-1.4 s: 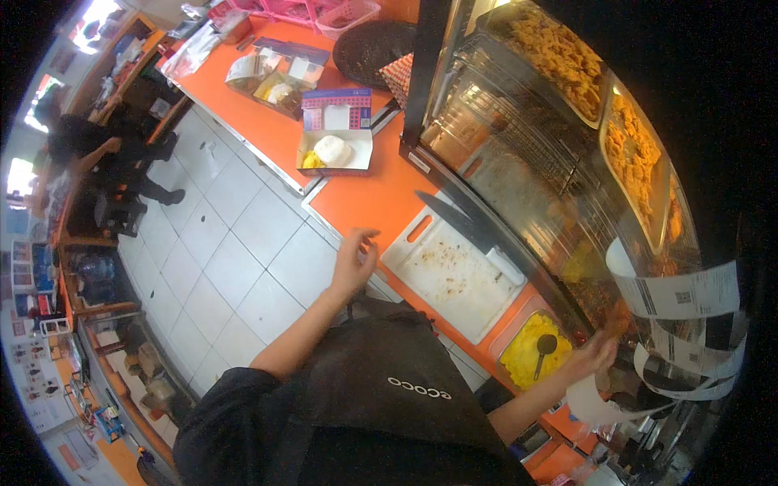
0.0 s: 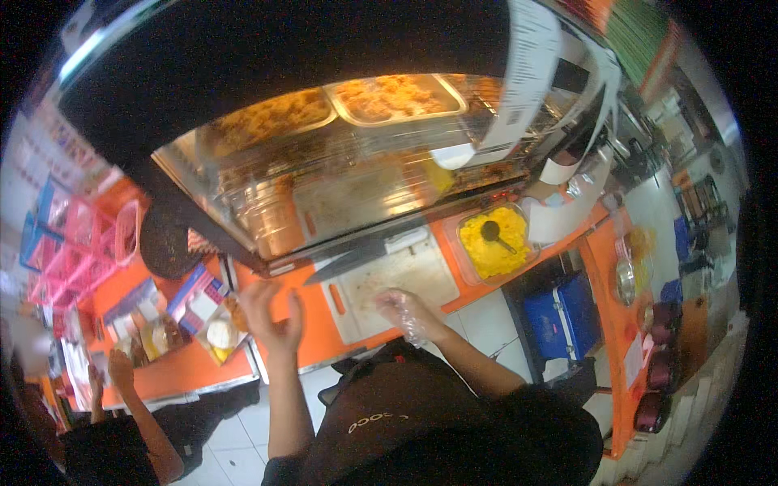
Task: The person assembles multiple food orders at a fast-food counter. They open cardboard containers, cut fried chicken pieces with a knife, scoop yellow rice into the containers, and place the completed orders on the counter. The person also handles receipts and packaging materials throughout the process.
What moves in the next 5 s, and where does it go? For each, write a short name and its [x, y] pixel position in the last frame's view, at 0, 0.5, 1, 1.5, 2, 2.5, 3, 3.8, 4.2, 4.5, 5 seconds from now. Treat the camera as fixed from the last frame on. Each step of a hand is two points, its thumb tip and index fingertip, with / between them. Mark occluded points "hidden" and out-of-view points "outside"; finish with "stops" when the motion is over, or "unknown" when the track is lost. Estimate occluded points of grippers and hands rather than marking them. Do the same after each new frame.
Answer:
white printed order receipt: [523, 79] [465, 78] [379, 136] [282, 181] [211, 258] [196, 298] [197, 323] stops
green sauce packet: hidden hidden hidden hidden hidden hidden hidden hidden hidden [97, 286] [213, 308]
left hand: [292, 291]/[274, 285] [499, 118]/[504, 66] [397, 187]/[342, 88] [290, 231]/[188, 163] [200, 268]/[143, 241] [190, 299]/[164, 295] [141, 241]/[137, 242] [144, 283]/[141, 278] [123, 272]/[117, 267] [102, 285]/[98, 287] [216, 346]/[210, 340]
right hand: [380, 305]/[375, 299] [442, 293]/[441, 281] [428, 294]/[421, 279] [391, 299]/[382, 289] [359, 307]/[350, 298] [289, 311]/[284, 305] [279, 309]/[276, 303] [268, 305]/[265, 297] [271, 303]/[270, 296] [266, 296]/[264, 290] [272, 305]/[268, 297]

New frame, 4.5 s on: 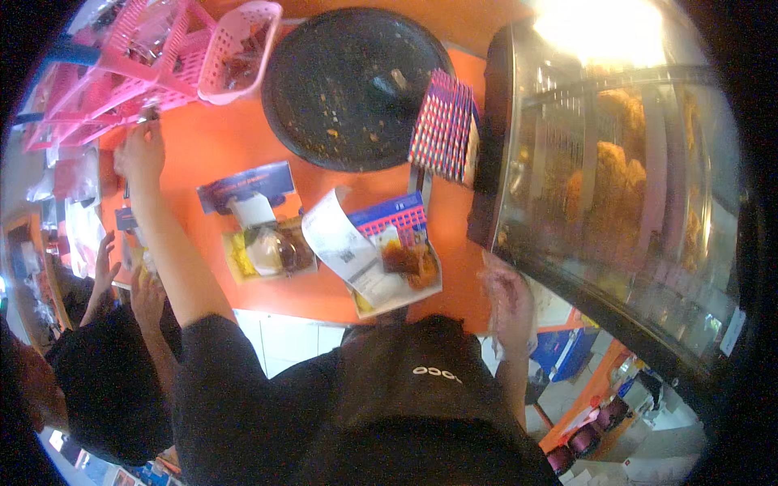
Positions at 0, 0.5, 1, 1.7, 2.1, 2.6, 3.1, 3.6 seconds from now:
green sauce packet: [148, 119] [392, 241] [392, 241] [392, 241] [392, 241] [392, 241] [392, 241] hidden
open cardboard meal box with blue and pink lid: [393, 258] [391, 250] [479, 309] [479, 309] [479, 309] [479, 309] [479, 309] hidden
left hand: [160, 121]/[149, 120] [374, 291]/[367, 280] [572, 359]/[577, 364] [637, 466]/outside [660, 454]/[658, 479] unknown
right hand: [494, 284]/[492, 273] [499, 301]/[499, 290] [584, 337]/[585, 330] [602, 345]/[606, 336] [605, 345]/[605, 337] [609, 343]/[608, 335] [605, 338]/[607, 332] [591, 340]/[593, 328]

